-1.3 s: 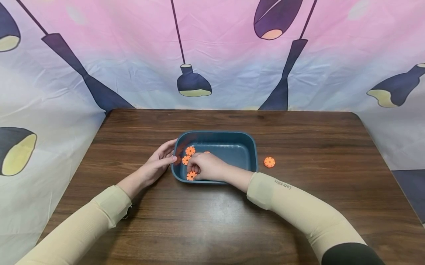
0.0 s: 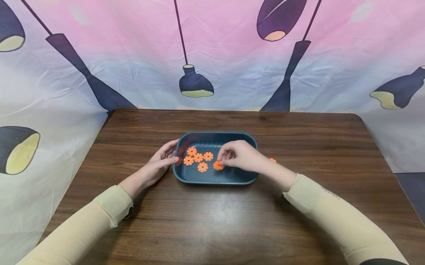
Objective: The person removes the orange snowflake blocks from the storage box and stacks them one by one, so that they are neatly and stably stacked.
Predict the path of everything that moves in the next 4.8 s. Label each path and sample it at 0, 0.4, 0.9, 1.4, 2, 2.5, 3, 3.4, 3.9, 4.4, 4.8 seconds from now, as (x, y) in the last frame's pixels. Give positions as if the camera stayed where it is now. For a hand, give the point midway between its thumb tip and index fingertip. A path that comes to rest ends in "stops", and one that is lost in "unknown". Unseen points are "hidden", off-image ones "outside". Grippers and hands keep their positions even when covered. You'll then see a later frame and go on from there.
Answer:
orange snowflake block: (218, 166) (237, 159) (257, 157) (273, 158) (271, 161) stops
right hand: (214, 163) (234, 157) (256, 155) (271, 155) (269, 158) (268, 159) (268, 159) (268, 156) (258, 149) (234, 146) (217, 150)

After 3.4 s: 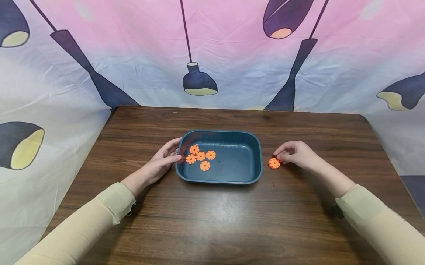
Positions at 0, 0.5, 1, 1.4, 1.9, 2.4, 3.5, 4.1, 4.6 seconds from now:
right hand: (271, 156) (262, 149) (237, 145) (220, 150) (207, 158) (201, 164) (199, 165) (200, 167) (202, 165)

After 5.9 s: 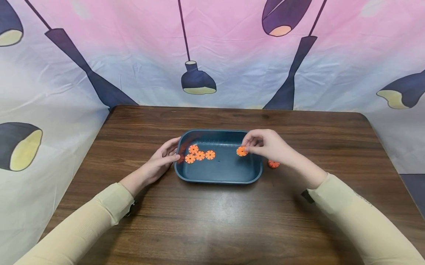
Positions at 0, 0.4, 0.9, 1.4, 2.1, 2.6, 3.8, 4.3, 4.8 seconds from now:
orange snowflake block: (242, 151) (262, 148) (275, 153) (276, 158) (274, 161) stops
right hand: (240, 149) (260, 147) (273, 151) (274, 155) (272, 158) (272, 158) (272, 158) (272, 157) (268, 154)

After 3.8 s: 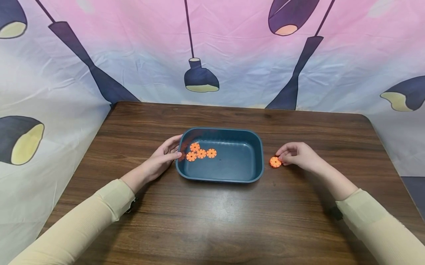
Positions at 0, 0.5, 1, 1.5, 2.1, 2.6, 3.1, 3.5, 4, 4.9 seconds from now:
right hand: (273, 158) (273, 157) (270, 154) (259, 152) (238, 150) (222, 148) (212, 151) (207, 153) (204, 153) (203, 152)

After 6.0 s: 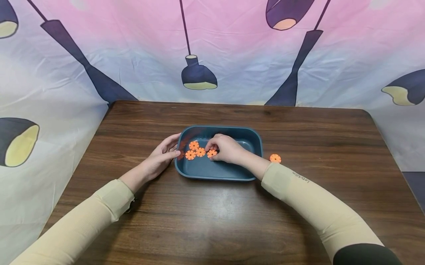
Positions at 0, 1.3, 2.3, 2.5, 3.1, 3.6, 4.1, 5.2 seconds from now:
orange snowflake block: (212, 154) (219, 149) (259, 142) (267, 144) (275, 154) (276, 157) stops
right hand: (202, 156) (214, 147) (257, 140) (264, 141) (271, 151) (272, 153) (272, 154) (269, 145)

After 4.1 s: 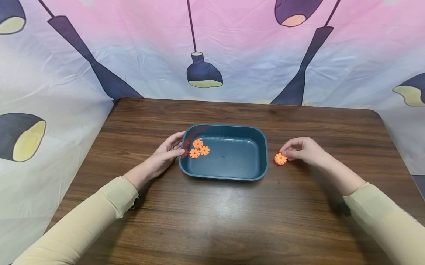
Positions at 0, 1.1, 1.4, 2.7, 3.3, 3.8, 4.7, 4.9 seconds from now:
right hand: (277, 154) (274, 145) (264, 143) (212, 148) (202, 150) (198, 149) stops

